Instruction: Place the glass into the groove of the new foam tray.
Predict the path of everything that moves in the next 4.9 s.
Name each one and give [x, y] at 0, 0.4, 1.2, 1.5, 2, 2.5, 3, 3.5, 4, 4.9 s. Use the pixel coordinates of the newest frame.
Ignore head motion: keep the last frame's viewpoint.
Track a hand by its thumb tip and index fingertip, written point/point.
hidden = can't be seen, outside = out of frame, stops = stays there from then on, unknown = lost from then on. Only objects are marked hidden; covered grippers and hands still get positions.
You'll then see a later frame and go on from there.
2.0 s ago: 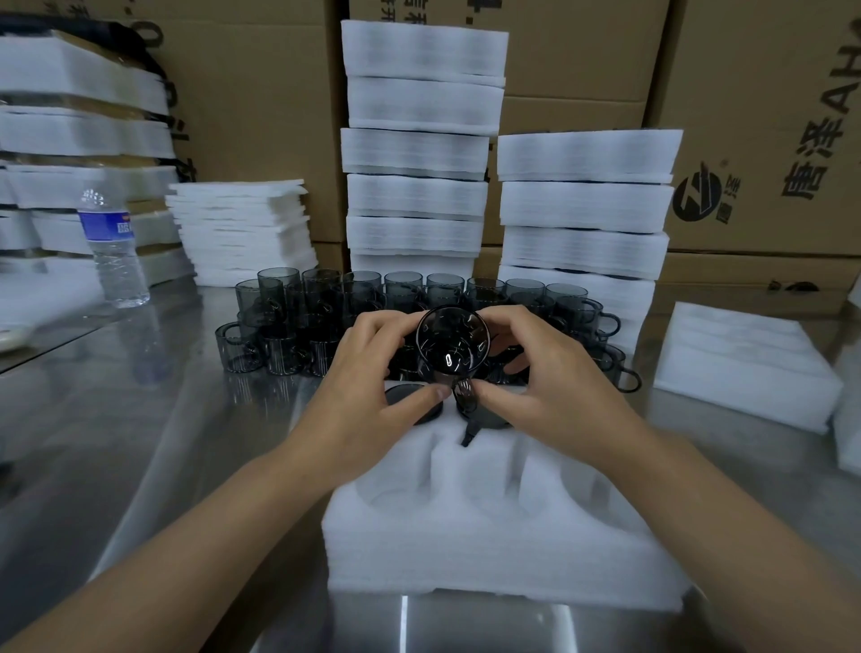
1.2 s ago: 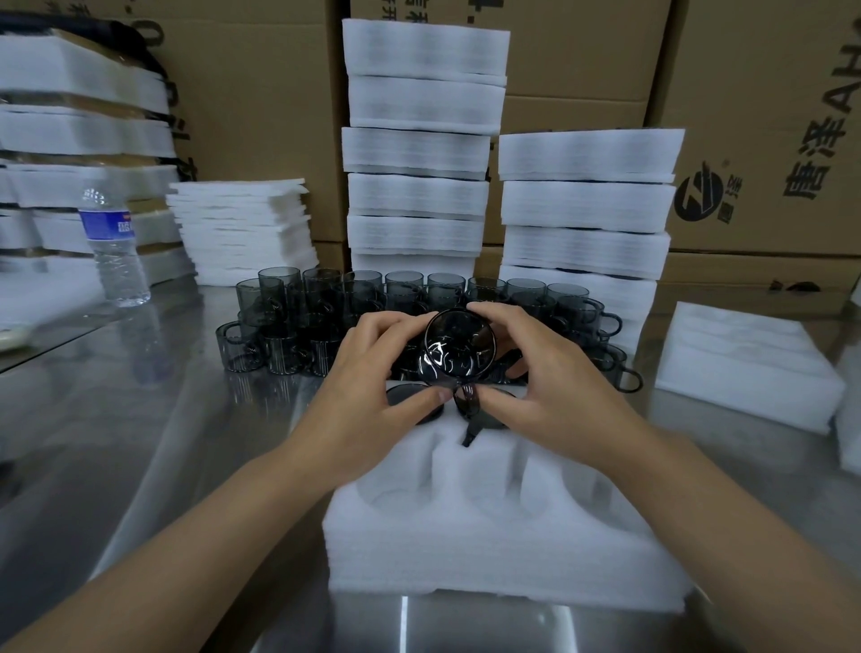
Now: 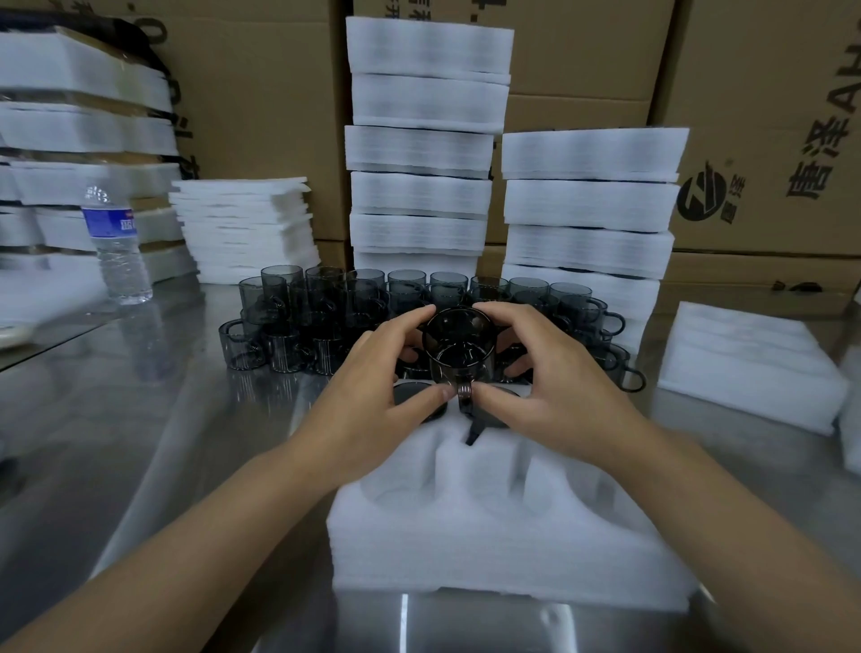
smoky glass mug: [460, 347] [477, 354] [582, 386] [582, 393] [580, 392] [574, 400] hidden hidden hidden hidden
left hand: [451, 390]/[437, 300] [453, 389]/[445, 303] [444, 381]/[455, 337] [444, 382]/[457, 340] [443, 383]/[456, 342] [444, 385]/[457, 343] [441, 386]/[459, 354] [440, 385]/[464, 390] [449, 373]/[470, 388] [458, 369]/[456, 390]
right hand: [464, 384]/[465, 302] [460, 390]/[467, 306] [599, 416]/[549, 358] [591, 431]/[549, 370] [581, 436]/[547, 370] [576, 436]/[537, 378] [489, 368]/[486, 386] [479, 389]/[475, 394] [479, 384]/[475, 395] [488, 372]/[482, 395]

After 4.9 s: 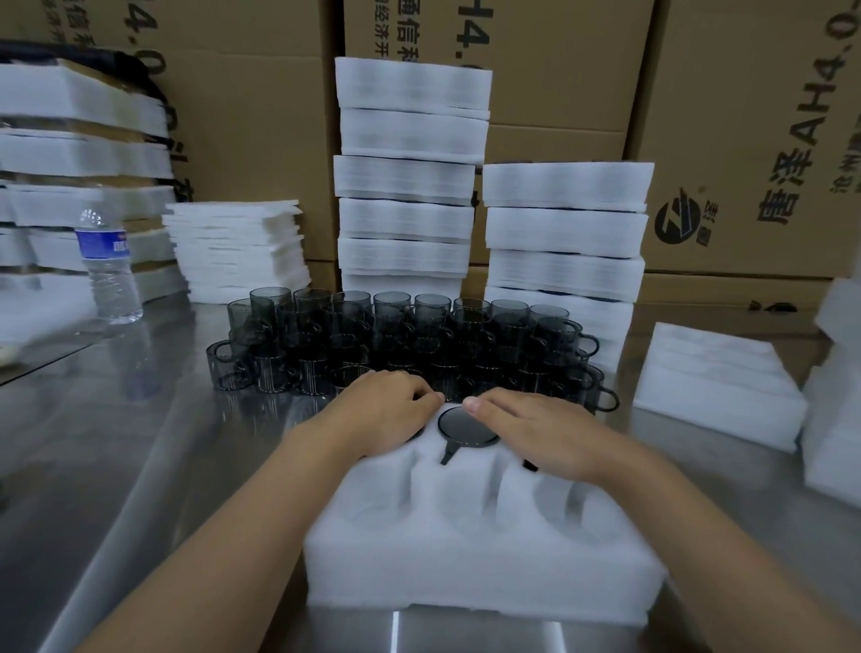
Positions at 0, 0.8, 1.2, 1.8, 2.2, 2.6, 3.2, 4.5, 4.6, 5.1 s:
smoky glass mug: hidden [470, 376] [482, 363] [494, 356] stops
left hand: [438, 390]/[436, 410] [443, 391]/[479, 356] [446, 381]/[491, 360] [412, 370]/[450, 308] [482, 407]/[478, 327] [486, 412]/[474, 317] [482, 409]/[473, 322] [483, 415]/[472, 325] [483, 416]/[475, 324] [479, 409]/[473, 314]
right hand: [463, 394]/[459, 415] [462, 415]/[483, 321] [473, 407]/[489, 315] [479, 393]/[506, 332] [487, 394]/[509, 330] [486, 396]/[506, 330] [483, 399]/[500, 329] [481, 398]/[499, 329] [482, 398]/[498, 329] [477, 392]/[500, 304]

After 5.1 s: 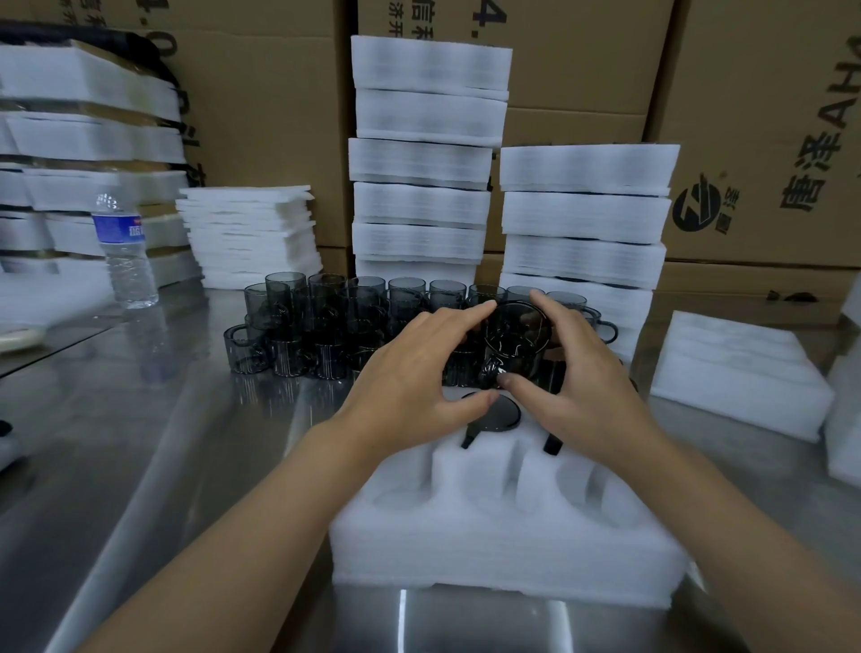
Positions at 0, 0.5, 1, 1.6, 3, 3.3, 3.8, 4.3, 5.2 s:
smoky glass mug: [517, 339] [520, 341] [504, 348] [433, 414] [402, 460] [400, 463] [401, 472] stops
left hand: [500, 394]/[495, 298] [501, 362]/[493, 299] [459, 352]/[474, 339] [436, 380]/[455, 359] [428, 431]/[467, 391] [424, 425]/[463, 388] [378, 462]/[366, 433] [405, 406]/[357, 404] [369, 394]/[363, 382]
right hand: [498, 377]/[521, 288] [491, 373]/[514, 290] [475, 380]/[497, 298] [431, 431]/[412, 368] [382, 522]/[401, 423] [384, 516]/[387, 425] [386, 504]/[392, 436] stops

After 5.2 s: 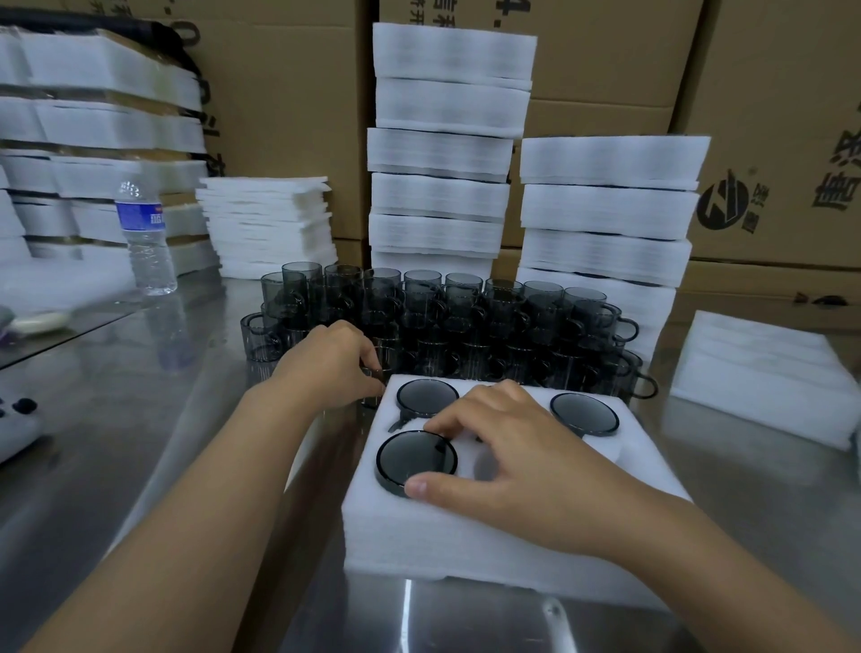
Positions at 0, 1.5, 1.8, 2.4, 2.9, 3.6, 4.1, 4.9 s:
smoky glass mug: [381, 364] [493, 339] [501, 337] [540, 346] [534, 363] [526, 345] [526, 348] [520, 347]
left hand: [383, 385]/[378, 372] [513, 366]/[499, 294] [520, 370]/[509, 289] [520, 389]/[523, 300] [533, 408]/[533, 321] [532, 395]/[513, 312] stops
right hand: [401, 488]/[409, 430] [524, 314]/[519, 324] [518, 329]/[511, 334] [545, 305]/[541, 309] [517, 319]/[515, 318] [549, 299]/[521, 314] stops

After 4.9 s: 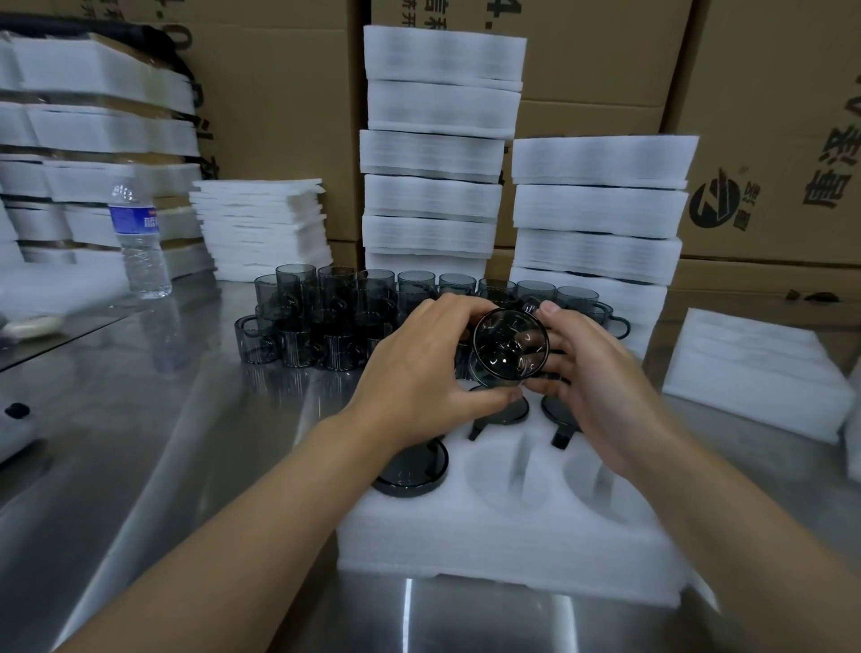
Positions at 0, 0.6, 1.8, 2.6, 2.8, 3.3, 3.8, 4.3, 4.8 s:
smoky glass mug: [510, 346] [508, 346] [523, 430] [515, 453] [512, 455] [512, 457] [511, 464] [510, 470] [511, 473]
left hand: [519, 393]/[500, 313] [518, 391]/[502, 308] [549, 469]/[526, 388] [536, 513]/[525, 418] [537, 509]/[517, 421] [543, 505]/[511, 428] [535, 497]/[514, 438] [525, 506]/[516, 440] [525, 505]/[512, 444]
right hand: [537, 302]/[517, 315] [534, 308]/[519, 316] [556, 297]/[532, 339] [537, 309]/[520, 334] [536, 308]/[519, 335] [534, 311]/[517, 339] [534, 313]/[514, 342] stops

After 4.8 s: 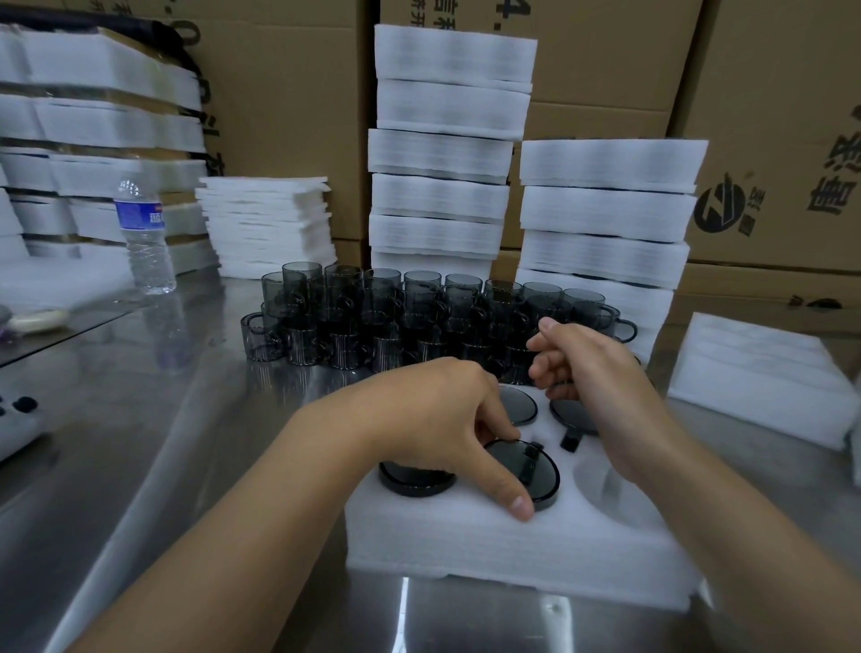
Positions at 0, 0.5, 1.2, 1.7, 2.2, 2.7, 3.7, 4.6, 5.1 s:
smoky glass mug: [521, 474] hidden hidden hidden hidden hidden [475, 473] stops
smoky glass mug: [604, 319] [604, 319] [604, 319] [604, 319] [593, 320] [604, 288] [562, 366] [558, 343] [578, 356]
white foam tray with six grooves: [519, 490] [519, 490] [519, 490] [524, 484] [522, 483] [485, 482] [484, 491] stops
left hand: [535, 506]/[521, 446] [622, 508]/[603, 409] [614, 555]/[597, 418] [614, 554]/[608, 406] [613, 555]/[609, 409] [615, 525]/[574, 429] [500, 316]/[515, 356] [500, 350]/[515, 317] [518, 383]/[515, 287]
right hand: [540, 318]/[523, 346] [571, 307]/[555, 335] [499, 380]/[506, 405] [603, 328]/[611, 288] [610, 321]/[609, 317] [627, 296]/[625, 291] [551, 374]/[537, 361] [524, 397]/[546, 323] [527, 403]/[553, 330]

